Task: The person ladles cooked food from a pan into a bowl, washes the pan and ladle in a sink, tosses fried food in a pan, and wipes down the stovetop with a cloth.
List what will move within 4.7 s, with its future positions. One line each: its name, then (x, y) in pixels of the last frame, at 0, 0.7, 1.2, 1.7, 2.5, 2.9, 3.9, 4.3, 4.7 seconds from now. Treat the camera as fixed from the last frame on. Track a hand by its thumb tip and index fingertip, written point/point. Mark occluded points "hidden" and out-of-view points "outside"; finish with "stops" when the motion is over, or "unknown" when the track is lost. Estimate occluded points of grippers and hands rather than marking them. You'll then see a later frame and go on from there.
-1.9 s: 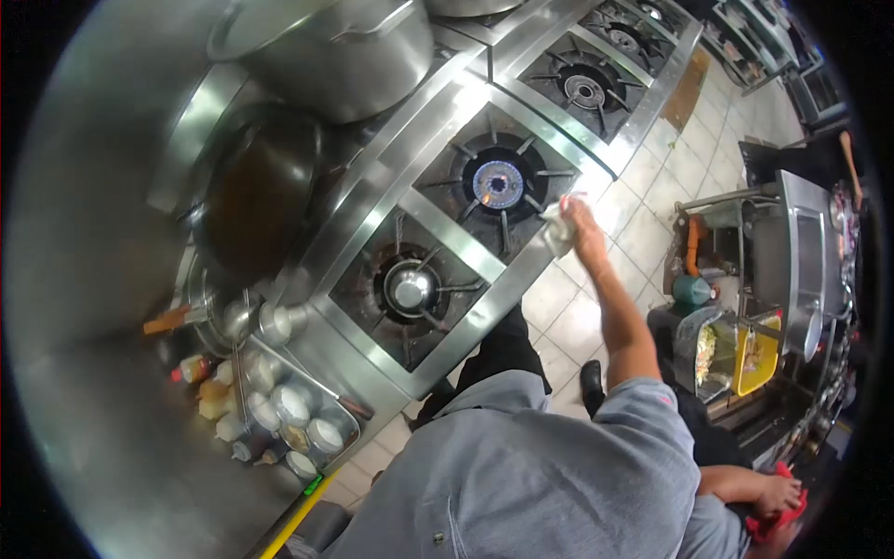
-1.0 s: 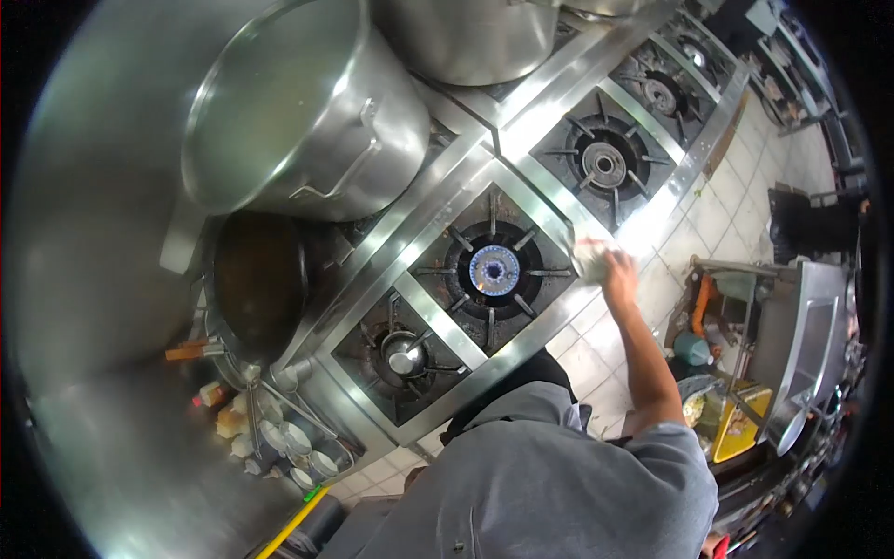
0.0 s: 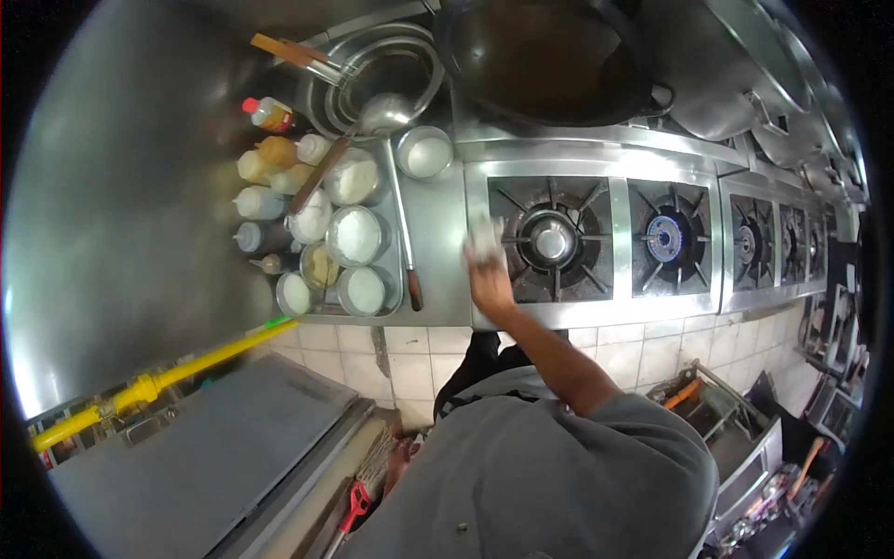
white cloth with red stripes: (483, 239) (626, 256) (623, 217) (724, 286) (446, 236) (611, 288) (724, 176) (730, 206) (746, 298)
left hand: (410, 438)/(413, 435) (408, 418)/(408, 416) (416, 406)/(416, 411) (390, 395)/(395, 400) (389, 437)/(390, 436) (407, 398)/(406, 394) (490, 424)/(485, 418) (489, 390)/(487, 387) (578, 412)/(568, 413)
right hand: (474, 272)/(468, 252) (619, 293)/(622, 274) (619, 257)/(619, 245) (710, 302)/(715, 293) (438, 269)/(425, 253) (635, 296)/(641, 290) (717, 159)/(714, 164) (734, 218)/(735, 208) (757, 296)/(756, 288)

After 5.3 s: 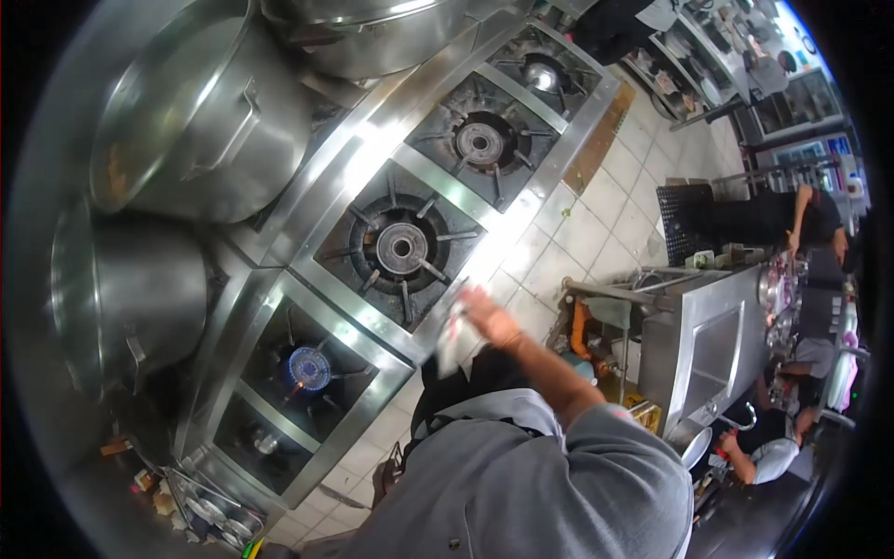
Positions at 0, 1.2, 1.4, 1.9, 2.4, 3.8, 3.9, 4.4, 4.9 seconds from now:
white cloth with red stripes: (457, 340) (588, 97) (527, 97) (469, 67) (485, 210) (381, 344) (334, 305) (435, 422) (269, 528)
left hand: (390, 462)/(394, 461) (524, 426)/(526, 426) (544, 442)/(545, 438) (581, 446)/(576, 442) (586, 413)/(584, 409) (508, 505)/(505, 500) (512, 511)/(509, 505) (489, 525)/(487, 519) (453, 538)/(454, 535)
right hand: (472, 318)/(463, 310) (592, 115)/(591, 105) (546, 107)/(541, 96) (469, 75)/(470, 69) (502, 223)/(492, 222) (396, 350)/(380, 352) (348, 318)/(332, 317) (429, 417)/(421, 412) (303, 523)/(277, 508)

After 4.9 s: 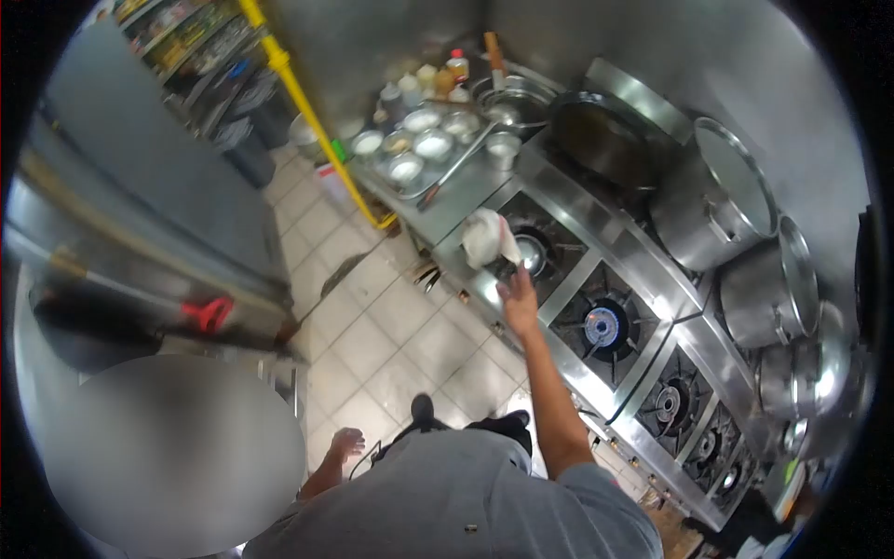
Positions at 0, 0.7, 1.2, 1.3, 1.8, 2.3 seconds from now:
left hand: (359, 430)/(363, 432) (446, 334)/(444, 334) (523, 427)/(525, 423) (528, 448)/(529, 443) (523, 502)/(527, 500) (620, 495)/(618, 494)
right hand: (500, 289)/(520, 264) (561, 504)/(560, 499) (357, 465)/(358, 462) (342, 455)/(344, 455) (465, 511)/(465, 507) (496, 545)/(495, 542)

